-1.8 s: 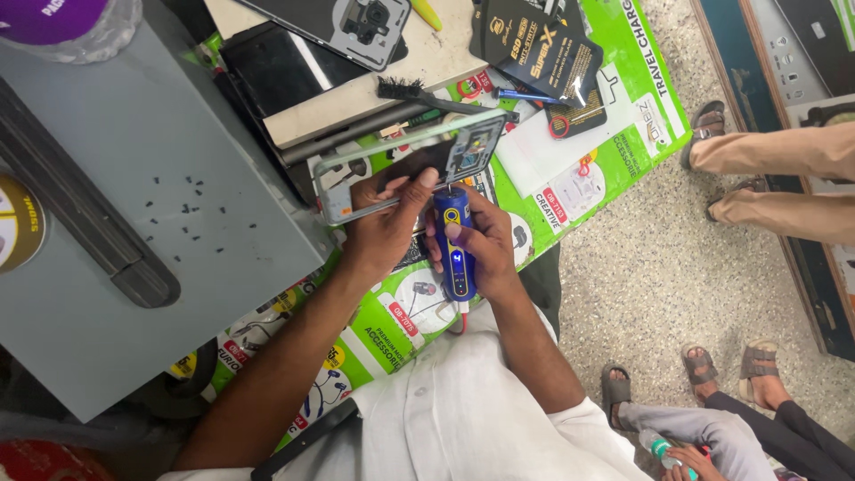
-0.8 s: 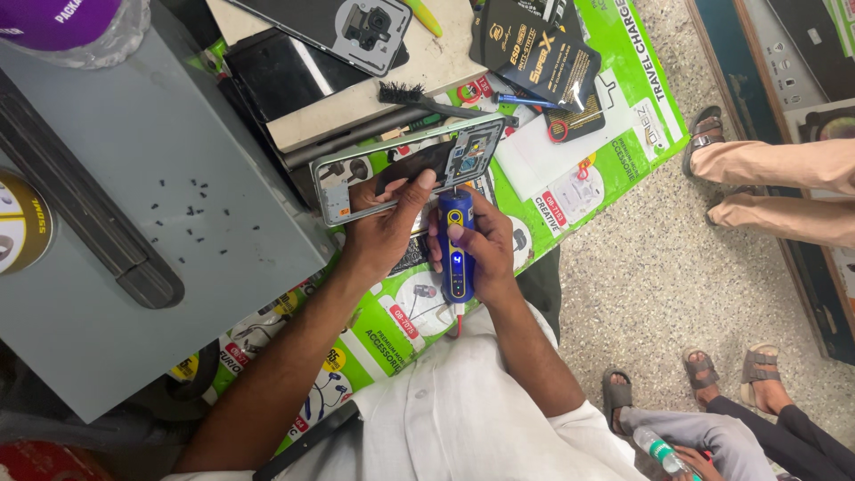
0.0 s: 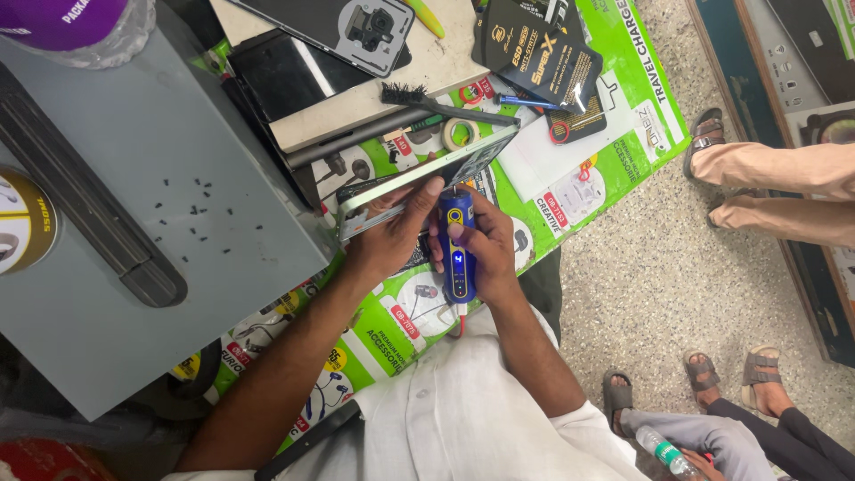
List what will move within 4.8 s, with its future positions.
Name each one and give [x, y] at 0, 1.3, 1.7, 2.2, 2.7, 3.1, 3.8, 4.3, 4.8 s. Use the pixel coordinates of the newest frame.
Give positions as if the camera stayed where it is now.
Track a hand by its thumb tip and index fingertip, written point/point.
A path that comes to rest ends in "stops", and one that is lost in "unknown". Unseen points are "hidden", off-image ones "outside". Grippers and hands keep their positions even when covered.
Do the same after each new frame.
light green phone mid-frame: [422, 180] [408, 170] stops
left hand: [437, 186]/[447, 171] [427, 177]/[438, 166] [427, 178]/[438, 162] [423, 177]/[435, 172] [425, 176]/[437, 168] [423, 175]/[435, 179] [423, 177]/[438, 175] [427, 182]/[435, 176] [428, 182]/[438, 174]

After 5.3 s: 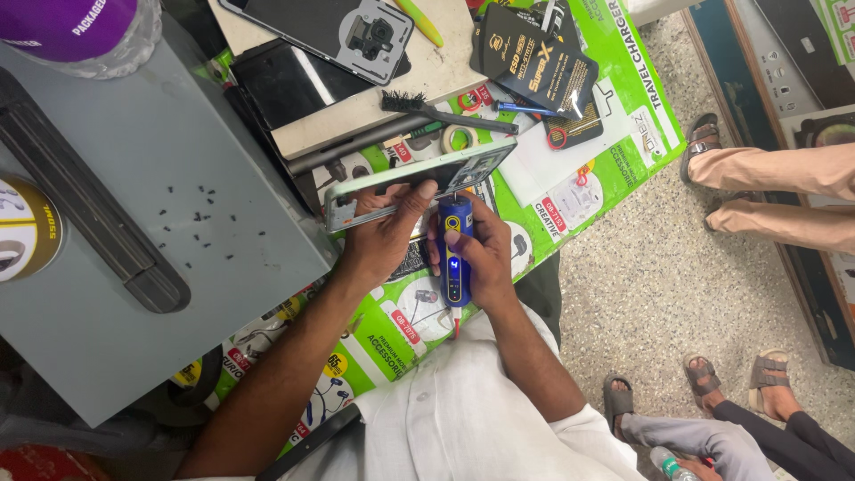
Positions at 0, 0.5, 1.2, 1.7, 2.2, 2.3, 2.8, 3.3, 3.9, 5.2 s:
light green phone mid-frame: [417, 184] [418, 186] [407, 177] [396, 171] [400, 175] [399, 174] [397, 175] [402, 180] [406, 185] [412, 187]
left hand: [431, 187]/[444, 183] [418, 183]/[430, 192] [441, 187]/[438, 161] [432, 180]/[431, 161] [437, 184]/[442, 187] [436, 184]/[444, 184] [436, 184]/[443, 176] [435, 187]/[438, 171] [440, 189]/[439, 167] [442, 192]/[446, 168]

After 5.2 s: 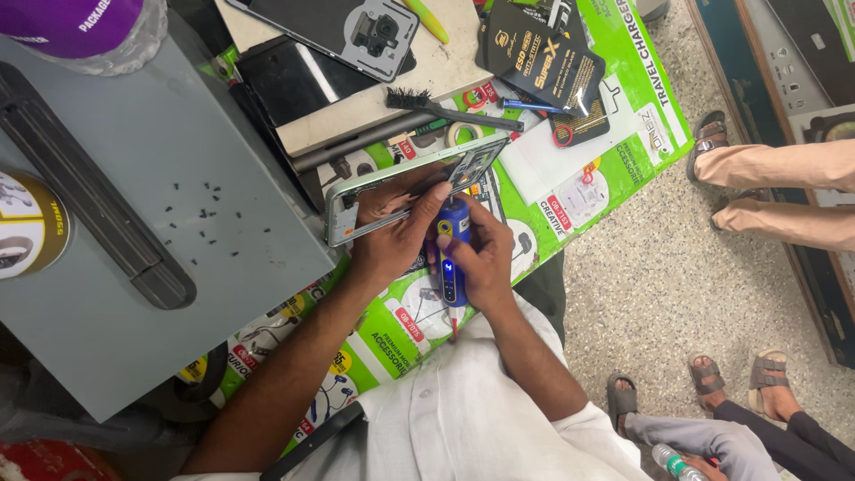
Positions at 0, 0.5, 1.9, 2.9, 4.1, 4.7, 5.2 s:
light green phone mid-frame: [413, 187] [411, 187] [401, 169] [404, 174] stops
right hand: [444, 239]/[439, 197] [449, 235]/[446, 198] [448, 237]/[443, 213] stops

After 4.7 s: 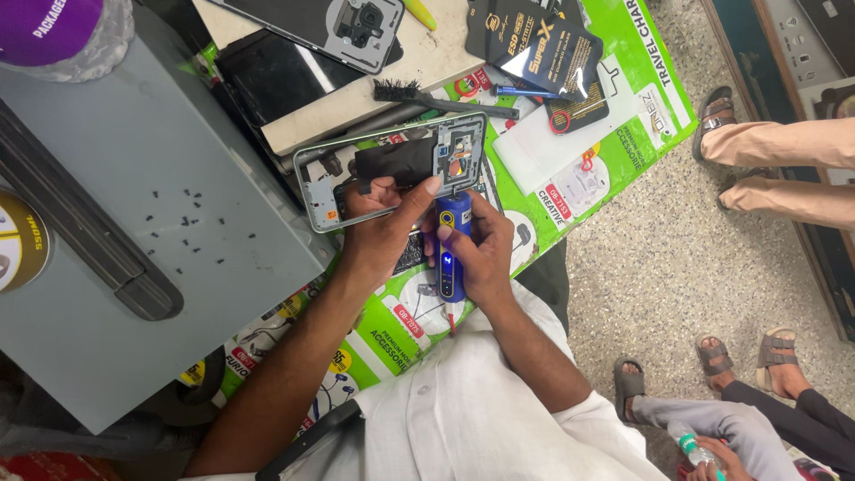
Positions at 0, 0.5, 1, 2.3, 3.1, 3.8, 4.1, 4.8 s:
right hand: [445, 230]/[436, 213] [442, 232]/[435, 211] [445, 231]/[435, 212] [445, 232]/[437, 211] [450, 232]/[439, 211] [451, 230]/[440, 205] [453, 230]/[442, 198] [456, 231]/[444, 197]

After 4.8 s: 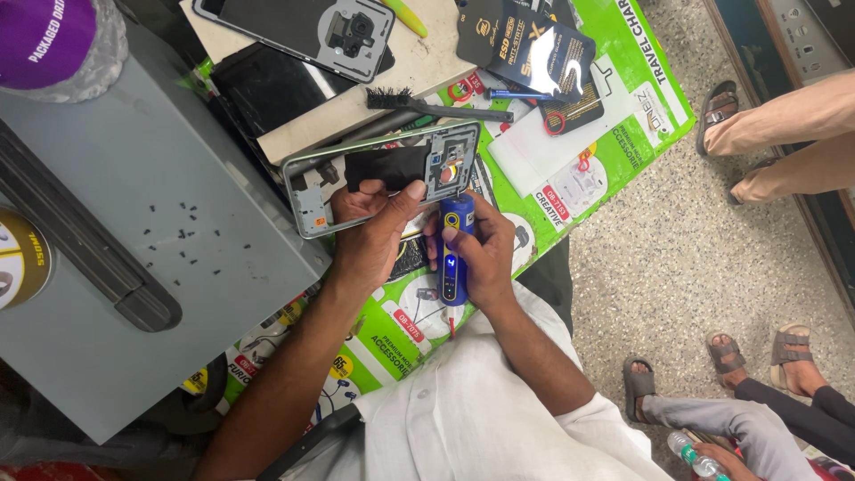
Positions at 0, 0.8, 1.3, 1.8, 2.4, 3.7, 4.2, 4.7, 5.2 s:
light green phone mid-frame: [382, 178] [380, 173] [386, 159] [358, 153] [336, 145] [337, 148] [339, 149] [345, 152] [384, 158]
blue electric rotary tool: [456, 250] [460, 249] [478, 242] [461, 248] [459, 236] [427, 273] stops
left hand: [418, 189]/[417, 174] [411, 187]/[412, 181] [383, 168]/[410, 170] [408, 204]/[425, 155] [305, 170]/[402, 137] [288, 192]/[383, 121] [309, 202]/[399, 140] [315, 205]/[403, 146] [345, 221]/[422, 155]
right hand: [450, 233]/[438, 200] [455, 230]/[441, 202] [479, 205]/[478, 188] [461, 217]/[453, 193] [484, 193]/[473, 170] [424, 269]/[411, 232] [424, 270]/[411, 233] [427, 263]/[414, 226] [427, 272]/[415, 236]

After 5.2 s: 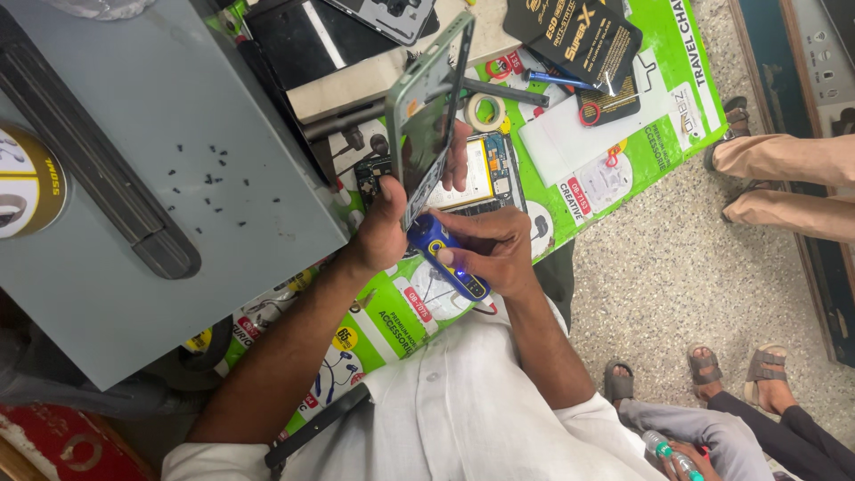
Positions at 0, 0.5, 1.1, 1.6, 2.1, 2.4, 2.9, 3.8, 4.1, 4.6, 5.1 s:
light green phone mid-frame: [427, 127] [413, 122] [398, 119] [390, 118] [385, 115] [386, 114] [387, 116] [391, 108] [401, 113] [418, 116] [398, 108]
left hand: [382, 189]/[462, 131] [371, 175]/[464, 126] [355, 165]/[456, 120] [348, 161]/[453, 118] [349, 154]/[438, 102] [350, 157]/[440, 99] [346, 159]/[441, 100] [350, 148]/[450, 114] [357, 159]/[453, 114] [366, 165]/[461, 125] [356, 146]/[457, 110]

